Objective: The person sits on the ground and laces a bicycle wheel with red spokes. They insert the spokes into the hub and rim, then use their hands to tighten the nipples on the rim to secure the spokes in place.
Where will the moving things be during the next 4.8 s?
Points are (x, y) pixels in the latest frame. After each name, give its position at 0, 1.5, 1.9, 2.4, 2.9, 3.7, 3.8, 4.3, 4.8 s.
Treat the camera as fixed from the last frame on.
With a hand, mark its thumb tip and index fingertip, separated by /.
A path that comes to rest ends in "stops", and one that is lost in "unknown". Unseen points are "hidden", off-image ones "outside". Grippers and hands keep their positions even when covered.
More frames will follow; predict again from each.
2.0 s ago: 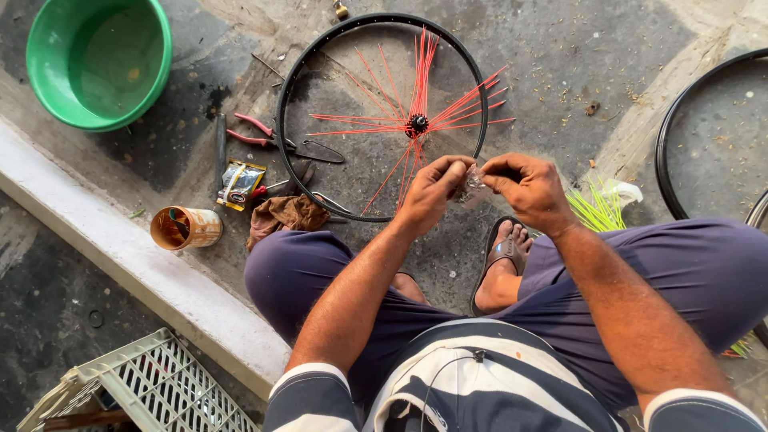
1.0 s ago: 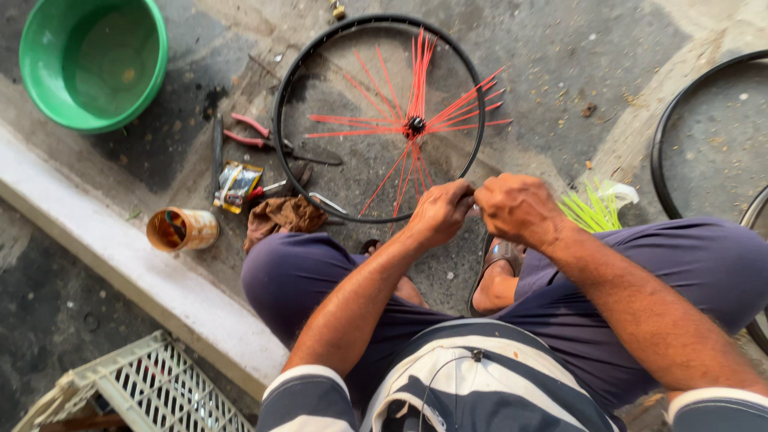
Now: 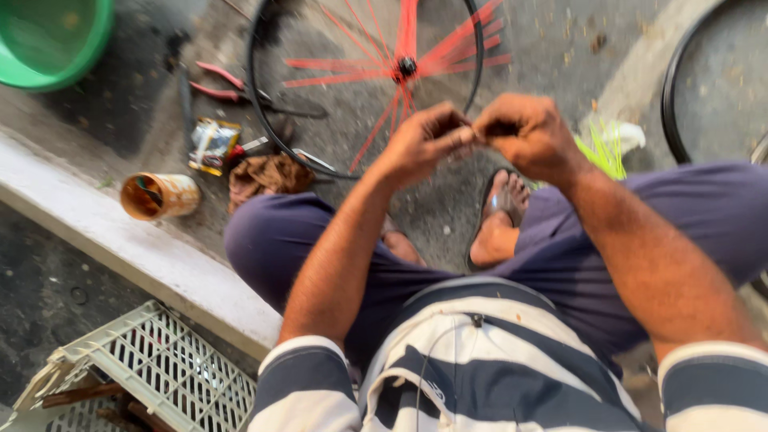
small clear plastic packet: (469, 139) (360, 170) (379, 170) (424, 146) (389, 131) (354, 185) (351, 190) (337, 203) (320, 204)
bunch of silver spoke nipples: hidden (340, 189) (378, 169) (421, 147) (383, 131) (363, 182) (361, 188) (350, 215) (332, 230)
left hand: (468, 134)/(470, 133) (362, 160)/(369, 147) (388, 176)/(384, 160) (427, 160)/(418, 131) (382, 143)/(385, 118) (341, 194)/(345, 172) (337, 200)/(340, 174) (323, 207)/(326, 191) (315, 200)/(318, 190)
right hand: (484, 140)/(483, 135) (492, 96)/(491, 99) (405, 148)/(379, 153) (447, 131)/(430, 137) (407, 107)/(398, 113) (368, 156)/(363, 163) (363, 165)/(360, 173) (358, 184)/(349, 192) (332, 205)/(331, 215)

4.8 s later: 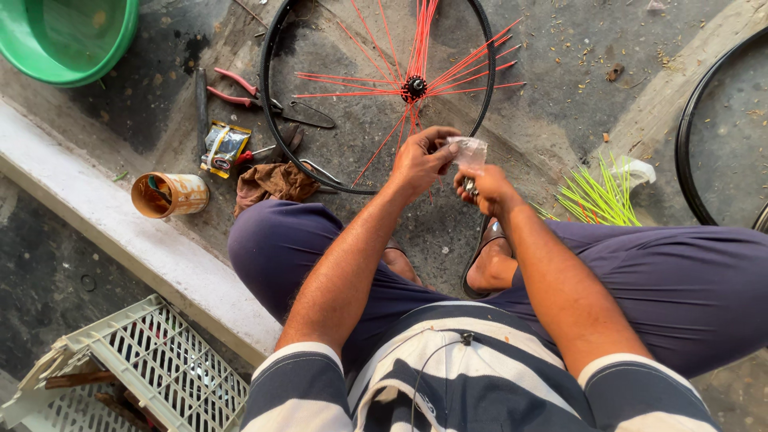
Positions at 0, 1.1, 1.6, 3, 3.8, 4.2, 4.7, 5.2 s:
black bicycle rim being laced: (377, 78) (377, 78) (377, 78) (395, 73) (414, 73) (425, 81) (430, 96) (434, 101)
hub with red spokes: (414, 88) (414, 88) (414, 88) (406, 92) (421, 93) (431, 100) (437, 111) (438, 119)
small clear plastic packet: (468, 151) (582, 126) stops
bunch of silver spoke nipples: (470, 186) (471, 220) (484, 218) stops
left hand: (456, 148)/(457, 138) (423, 200)/(426, 173) (435, 209)/(422, 173) (468, 174)/(464, 131) (476, 172)/(472, 132) (484, 176)/(481, 138) (487, 182)/(486, 146) (487, 186)/(484, 150)
right hand: (457, 162)/(454, 174) (462, 214)/(459, 207) (468, 224)/(465, 218) (518, 174)/(517, 170) (518, 159)/(517, 155) (528, 164)/(526, 163) (526, 164)/(522, 178) (529, 175)/(527, 170)

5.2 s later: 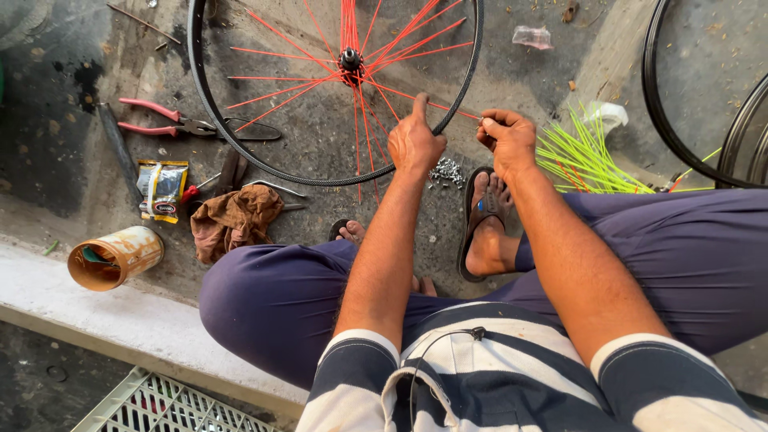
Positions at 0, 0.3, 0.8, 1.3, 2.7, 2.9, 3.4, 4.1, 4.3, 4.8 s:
black bicycle rim being laced: (336, 41) (337, 50) (343, 59) (351, 66) (368, 63) (367, 62) (370, 45) (368, 27) stops
hub with red spokes: (350, 66) (352, 75) (357, 83) (363, 89) (379, 89) (377, 87) (379, 78) (369, 72) stops
left hand: (437, 139)/(424, 95) (437, 146)/(423, 103) (442, 153)/(427, 111) (447, 155)/(432, 115) (460, 152)/(445, 112) (458, 152)/(444, 112) (470, 138)/(440, 98) (478, 115)/(453, 106) stops
right hand: (483, 113)/(480, 107) (481, 122)/(479, 116) (485, 129)/(485, 124) (486, 119)/(484, 139) (498, 118)/(500, 130) (505, 112)/(495, 137) (506, 77)/(501, 106) (505, 126)/(505, 120) (500, 118)/(500, 116) (495, 119)/(496, 114)

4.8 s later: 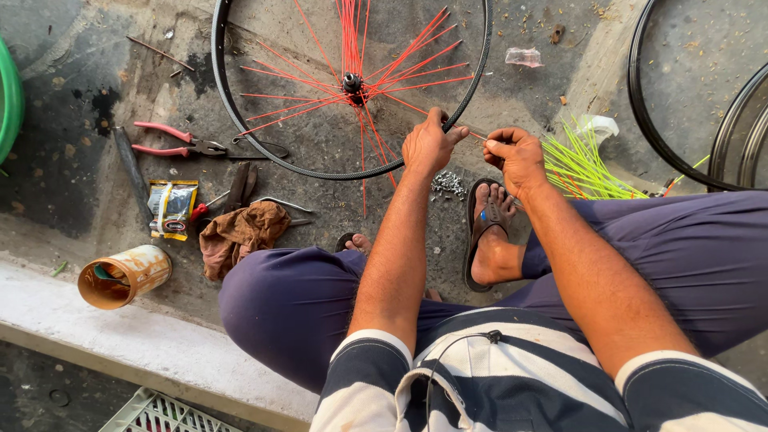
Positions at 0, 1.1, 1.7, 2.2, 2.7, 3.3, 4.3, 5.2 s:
black bicycle rim being laced: (352, 43) (359, 38) (358, 31) (356, 35) (356, 36) (377, 37) (394, 83) (394, 81)
hub with red spokes: (353, 88) (360, 78) (358, 79) (356, 81) (357, 81) (361, 79) (382, 88) (369, 82)
left hand: (471, 129)/(444, 121) (478, 120)/(450, 112) (477, 121)/(449, 116) (476, 121)/(448, 115) (476, 122)/(448, 118) (491, 119)/(470, 107) (386, 116)/(373, 115) (391, 139)/(386, 138)
right hand: (486, 136)/(487, 130) (500, 110)/(495, 138) (506, 103)/(490, 135) (505, 106)/(493, 137) (499, 109)/(494, 133) (468, 150)/(465, 155) (474, 176)/(485, 185) (459, 161)/(475, 173)

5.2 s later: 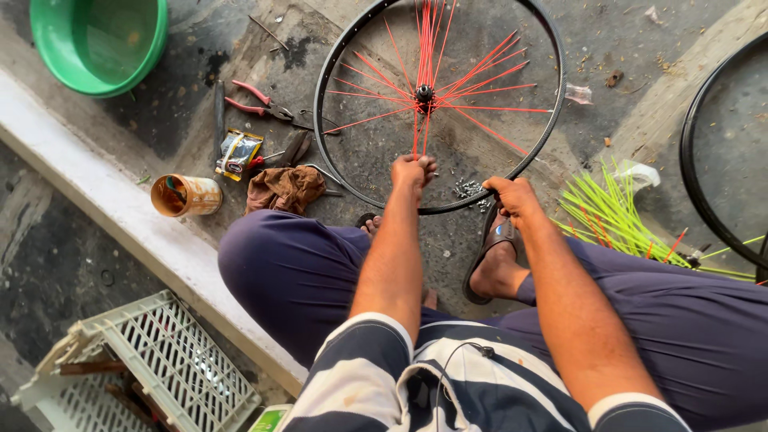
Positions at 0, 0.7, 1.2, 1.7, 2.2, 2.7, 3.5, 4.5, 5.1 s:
black bicycle rim being laced: (439, 96) (439, 103) (454, 109) (459, 112) (454, 100) (450, 97) (452, 95) (449, 89) (455, 83)
hub with red spokes: (424, 97) (428, 104) (451, 110) (461, 115) (455, 112) (452, 113) (452, 108) (449, 106) (451, 100)
left hand: (430, 149)/(426, 148) (512, 184)/(509, 182) (539, 179)/(538, 184) (550, 185)/(546, 191) (547, 168)/(546, 179) (544, 169)/(541, 178) (546, 163)/(544, 173) (542, 157)/(542, 169) (479, 147)/(458, 141)
right hand: (478, 176)/(490, 189) (502, 180)/(503, 191) (556, 190)/(553, 187) (574, 202)/(575, 196) (563, 182)/(564, 179) (561, 182)/(562, 181) (567, 169)/(564, 182) (569, 155)/(561, 175) (545, 161)/(544, 172)

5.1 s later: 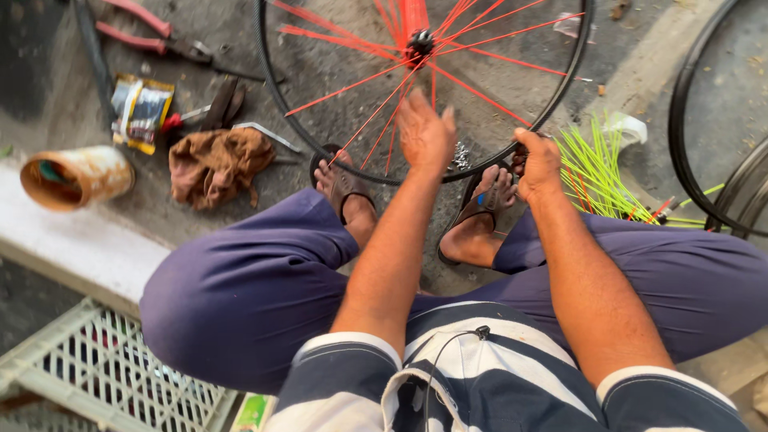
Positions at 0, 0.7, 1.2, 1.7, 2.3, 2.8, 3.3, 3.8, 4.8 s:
black bicycle rim being laced: (424, 24) (438, 28) (446, 22) (439, 24) (436, 23) (437, 21) (433, 22) outside outside
hub with red spokes: (419, 47) (437, 32) (438, 35) (440, 27) (441, 24) (437, 25) (437, 30) (438, 18) (437, 20)
left hand: (452, 110)/(428, 102) (502, 138)/(500, 140) (504, 136)/(503, 137) (507, 132)/(507, 131) (508, 132)/(509, 132) (506, 135)/(507, 133) (526, 134)/(522, 142) (535, 120)/(526, 132) (535, 121)/(526, 134)
right hand: (520, 127)/(518, 137) (542, 137)/(541, 144) (547, 142)/(549, 150) (541, 147)/(543, 154) (542, 146)/(544, 152) (542, 146)/(543, 153) (584, 140)/(582, 133) (577, 147)/(563, 141) (548, 159)/(550, 153)

